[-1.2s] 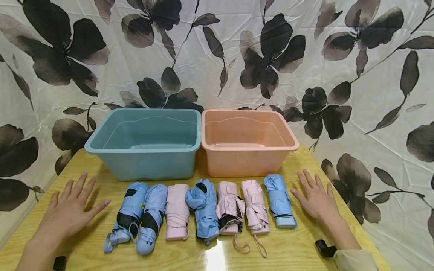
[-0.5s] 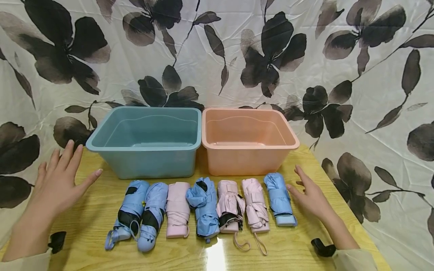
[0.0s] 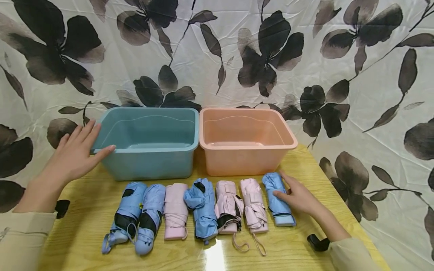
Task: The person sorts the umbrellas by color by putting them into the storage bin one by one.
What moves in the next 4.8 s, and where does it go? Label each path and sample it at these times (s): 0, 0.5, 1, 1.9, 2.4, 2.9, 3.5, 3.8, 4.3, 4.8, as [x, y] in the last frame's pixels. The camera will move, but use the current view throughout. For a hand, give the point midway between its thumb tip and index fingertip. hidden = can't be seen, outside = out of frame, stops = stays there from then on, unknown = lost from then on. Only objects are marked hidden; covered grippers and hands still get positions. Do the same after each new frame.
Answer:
blue folded umbrella with flat handle: [278, 199] [278, 199] [279, 200] [285, 178] [269, 133] [246, 110] [221, 127] [215, 130] [213, 135] [211, 135]
right hand: [270, 179] [263, 179] [267, 180] [281, 158] [268, 115] [243, 94] [214, 114] [208, 121] [206, 129] [203, 132]

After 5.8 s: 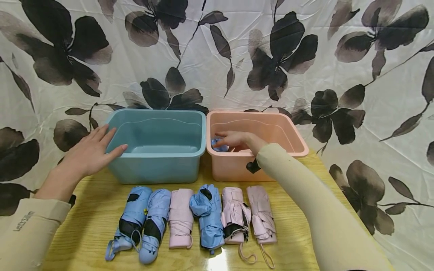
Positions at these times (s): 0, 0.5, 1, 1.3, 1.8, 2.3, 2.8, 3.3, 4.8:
pink folded umbrella with wrist cord: [262, 214] [262, 214] [262, 214] [262, 214] [262, 214] [262, 214] [260, 214] [265, 208] [192, 110]
right hand: [208, 139] [216, 130] [245, 141] [256, 159] [256, 188] [248, 197] [246, 198] [254, 192] [189, 99]

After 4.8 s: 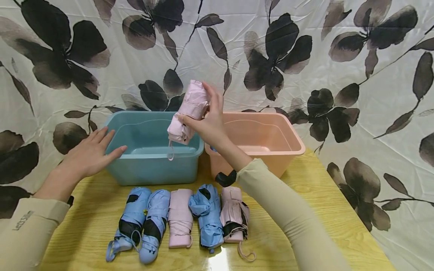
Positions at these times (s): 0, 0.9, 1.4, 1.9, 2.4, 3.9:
pink folded umbrella with wrist cord: [189, 111] [164, 135] [163, 140] [160, 147] hidden [165, 150]
right hand: [186, 100] [156, 127] [156, 143] [156, 148] [149, 144] [217, 154]

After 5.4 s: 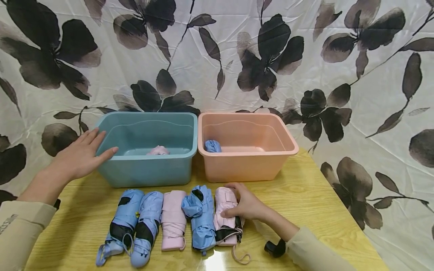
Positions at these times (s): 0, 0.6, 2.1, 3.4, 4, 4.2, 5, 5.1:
pink folded umbrella with black lining: [227, 215] [229, 206] [173, 114] [157, 143] [154, 145] [155, 144] [181, 150] [181, 150]
right hand: [217, 198] [223, 190] [175, 104] [154, 143] [149, 143] [148, 142] [152, 123] [158, 123]

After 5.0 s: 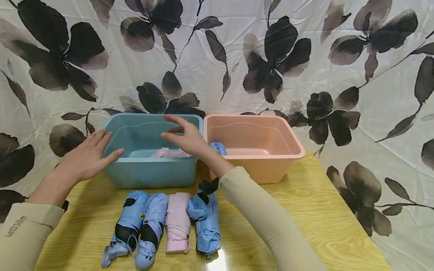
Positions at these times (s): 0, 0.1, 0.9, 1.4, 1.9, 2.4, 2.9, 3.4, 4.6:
loosely folded blue umbrella: [206, 221] [206, 221] [206, 221] [206, 221] [207, 221] [210, 216] [224, 198] [256, 161] [241, 133]
right hand: [158, 125] [164, 125] [197, 181] [197, 200] [199, 201] [203, 197] [224, 181] [261, 151] [237, 121]

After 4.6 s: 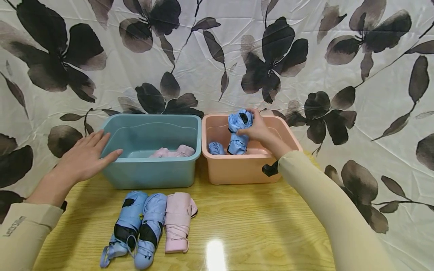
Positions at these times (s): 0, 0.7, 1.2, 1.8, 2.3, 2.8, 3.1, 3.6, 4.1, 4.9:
loosely folded blue umbrella: [239, 132] [227, 139] [225, 142] [231, 147] stops
right hand: [236, 121] [224, 136] [220, 140] [221, 139] [221, 130] [223, 127] [217, 140] [187, 179] [168, 210] [164, 210]

